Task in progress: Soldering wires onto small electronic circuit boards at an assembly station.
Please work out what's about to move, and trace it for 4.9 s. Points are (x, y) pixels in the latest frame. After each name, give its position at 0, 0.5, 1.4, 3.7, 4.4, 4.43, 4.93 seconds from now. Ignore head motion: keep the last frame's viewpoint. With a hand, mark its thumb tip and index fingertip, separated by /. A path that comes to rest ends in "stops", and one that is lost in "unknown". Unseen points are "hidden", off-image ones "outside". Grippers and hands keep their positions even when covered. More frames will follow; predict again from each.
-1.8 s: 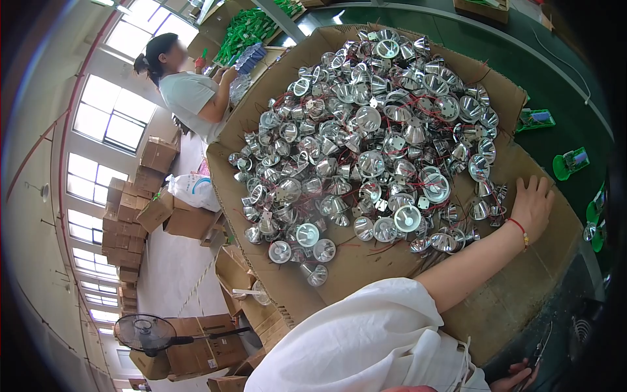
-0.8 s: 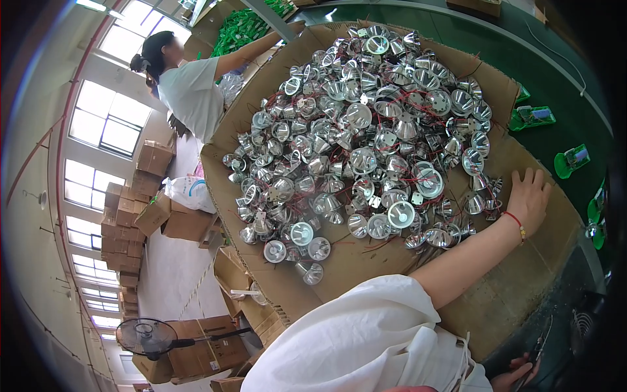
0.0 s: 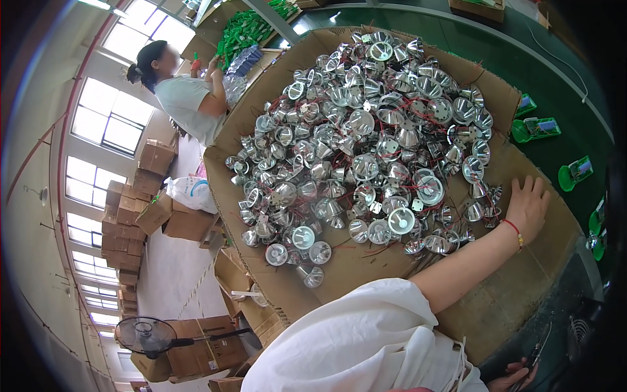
soldering iron: (533, 363) (533, 360) (532, 360) (523, 362) (516, 376) (513, 378) (492, 378)
green housing with battery and circuit board: (575, 172) (575, 172) (575, 172) (511, 309) (504, 301) stops
silver reflector cup with wires: hidden hidden hidden (451, 242) (458, 257) (454, 271) hidden
left hand: (540, 217)/(539, 194) (540, 216)/(540, 194) (540, 214)/(540, 194) (478, 316)/(479, 305) (477, 227)/(477, 226) (478, 251)/(476, 250) (484, 316)/(478, 315)
right hand: (531, 368)/(536, 360) (530, 366)/(536, 358) (530, 366)/(536, 358) (527, 359)/(532, 349) (521, 368)/(528, 360) (517, 370)/(525, 362) (493, 366)/(497, 365)

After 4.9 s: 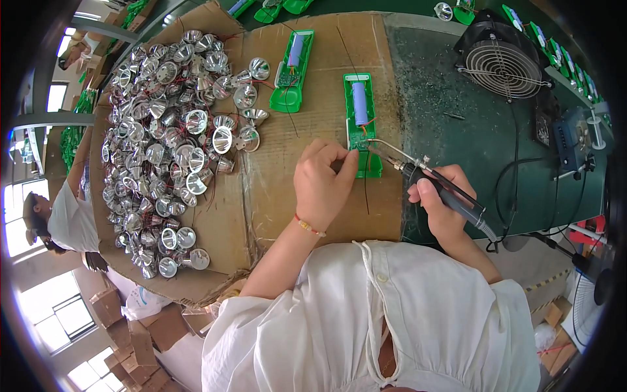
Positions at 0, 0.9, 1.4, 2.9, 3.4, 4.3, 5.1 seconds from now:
soldering iron: (438, 189) (447, 187) (450, 192) (450, 182) (469, 172) (468, 168) (435, 183)
green housing with battery and circuit board: (362, 124) (362, 124) (362, 124) (362, 124) (388, 81) outside outside
green housing with battery and circuit board: (292, 71) (292, 71) (292, 71) (292, 71) (292, 71) (354, 112) (352, 117)
silver reflector cup with wires: hidden hidden (333, 177) hidden (381, 138) outside outside
left hand: (353, 153)/(348, 158) (352, 152)/(343, 157) (332, 143)/(330, 146) (355, 155)/(351, 161) (371, 108)/(365, 115) (353, 127)/(349, 88) (335, 145)/(329, 146)
right hand: (421, 179)/(427, 174) (437, 177)/(440, 175) (439, 182)/(442, 179) (441, 175)/(445, 170) (461, 163)/(464, 159) (462, 160)/(463, 156) (417, 176)/(422, 171)

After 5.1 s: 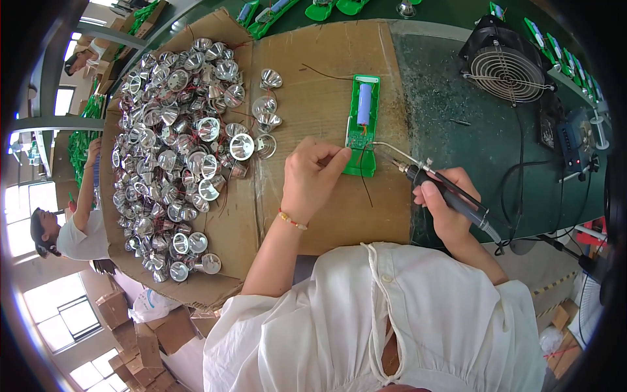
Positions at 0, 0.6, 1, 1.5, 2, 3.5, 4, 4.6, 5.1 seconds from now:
soldering iron: (443, 189) (442, 186) (451, 188) (450, 192) (440, 190) (469, 171) (465, 182) (463, 177) (467, 161)
green housing with battery and circuit board: (362, 125) (362, 125) (362, 125) (362, 125) (362, 125) (360, 125) (293, 19) (317, 5) (317, 5)
green housing with battery and circuit board: (353, 5) (353, 5) (353, 5) (353, 5) (353, 5) (353, 5) (353, 5) (353, 5) (368, 89)
green housing with battery and circuit board: (320, 8) (320, 8) (320, 8) (320, 8) (320, 8) (320, 8) (320, 8) outside (326, 74)
silver reflector cup with wires: hidden hidden hidden hidden (337, 191) (337, 192) (316, 4) outside outside
left hand: (345, 153)/(340, 154) (354, 156)/(348, 159) (352, 156)/(347, 155) (345, 191)/(350, 167) (344, 157)/(337, 160) (345, 155)/(339, 155) outside (380, 4)/(375, 0) (348, 115)/(345, 112)
right hand: (425, 182)/(430, 177) (425, 173)/(429, 172) (438, 175)/(442, 174) (439, 181)/(442, 178) (424, 178)/(429, 175) (458, 160)/(460, 160) (447, 172)/(456, 170) (445, 172)/(455, 167) (459, 154)/(461, 154)

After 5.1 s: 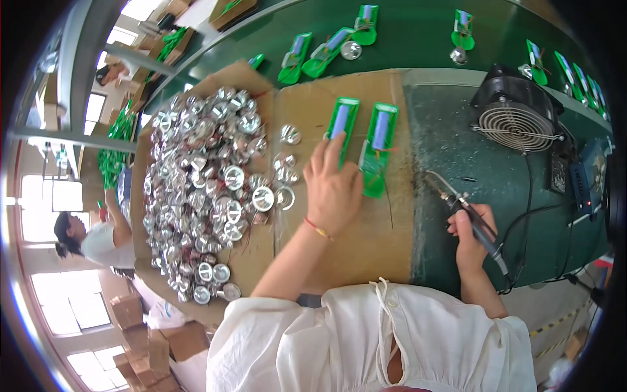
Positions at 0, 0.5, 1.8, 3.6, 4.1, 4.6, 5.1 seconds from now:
soldering iron: (468, 218) (470, 220) (441, 247) (445, 238) (446, 235) (456, 237) (471, 232)
green housing with battery and circuit board: (377, 149) (384, 175) (384, 175) (384, 175) (384, 175) (384, 175) (429, 63)
silver reflector cup with wires: (290, 134) (286, 140) (375, 236) (366, 233) (368, 233) (369, 232) (410, 101)
left hand: (358, 174)/(355, 171) (283, 149)/(284, 140) (378, 204)/(371, 208) (367, 203)/(363, 206) (369, 201)/(365, 207) (371, 200)/(364, 202) (412, 71)/(401, 71)
right hand: (460, 211)/(464, 210) (462, 207)/(463, 204) (429, 234)/(435, 230) (428, 226)/(434, 222) (429, 223)/(435, 222) (442, 223)/(447, 221) (457, 220)/(462, 218)

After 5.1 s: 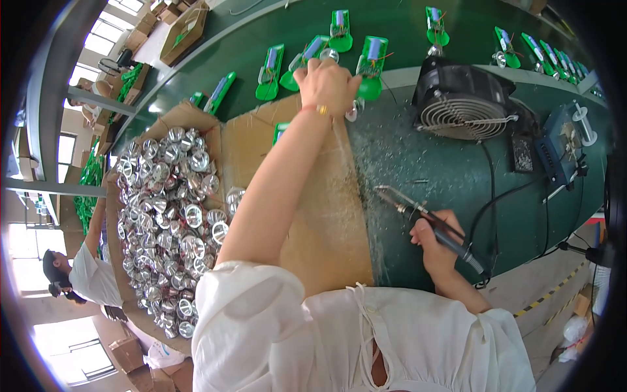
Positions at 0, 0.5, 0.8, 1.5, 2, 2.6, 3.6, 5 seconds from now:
soldering iron: (436, 230) (438, 220) (446, 221) (413, 270) (401, 263) (402, 260) (402, 259) (413, 255)
green housing with battery and circuit board: (370, 68) (389, 62) stops
green housing with battery and circuit board: (280, 133) (294, 154) (328, 206) stops
silver reflector cup with wires: (354, 110) (362, 90) stops
silver reflector cup with wires: (243, 203) (243, 203) (243, 196) (297, 268) (318, 273) (318, 272) (319, 274) hidden
left hand: (355, 79)/(345, 80) (306, 174)/(284, 138) (252, 188)/(234, 190) (290, 233)/(294, 236) (322, 243)/(319, 243) (322, 243)/(319, 243) (320, 243)/(317, 245) (321, 233)/(316, 237)
right hand: (419, 220)/(424, 218) (427, 214)/(429, 212) (435, 212)/(436, 210) (394, 260)/(401, 252) (380, 255)/(389, 249) (386, 250)/(393, 246) (386, 250)/(392, 246) (396, 246)/(402, 244)

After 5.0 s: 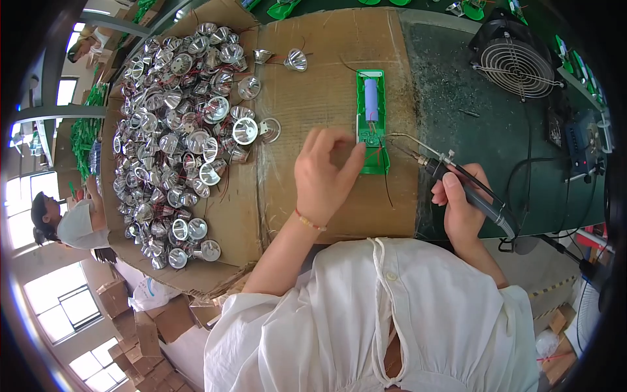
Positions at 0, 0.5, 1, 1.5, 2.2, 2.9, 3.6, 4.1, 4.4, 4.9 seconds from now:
soldering iron: (462, 186) (449, 186) (459, 182) (465, 184) (487, 169) (456, 165) (467, 161) (473, 165) (474, 162) (471, 166)
green housing with battery and circuit board: (371, 122) (371, 122) (371, 122) (371, 122) (380, 98) (383, 89) stops
left hand: (362, 148)/(354, 153) (364, 154)/(360, 154) (362, 153)/(359, 154) (362, 152)/(357, 154) (357, 134)/(352, 131) (367, 124)/(364, 123) (369, 122)/(364, 123) (366, 121)/(360, 125) (364, 122)/(357, 126) (363, 126)/(358, 128)
right hand: (447, 172)/(450, 172) (435, 174)/(439, 175) (444, 171)/(448, 169) (454, 169)/(455, 168) (478, 155)/(477, 154) (436, 158)/(444, 153) (458, 155)/(462, 148) (466, 156)/(469, 153) (467, 153)/(470, 151) (459, 159)/(463, 154)

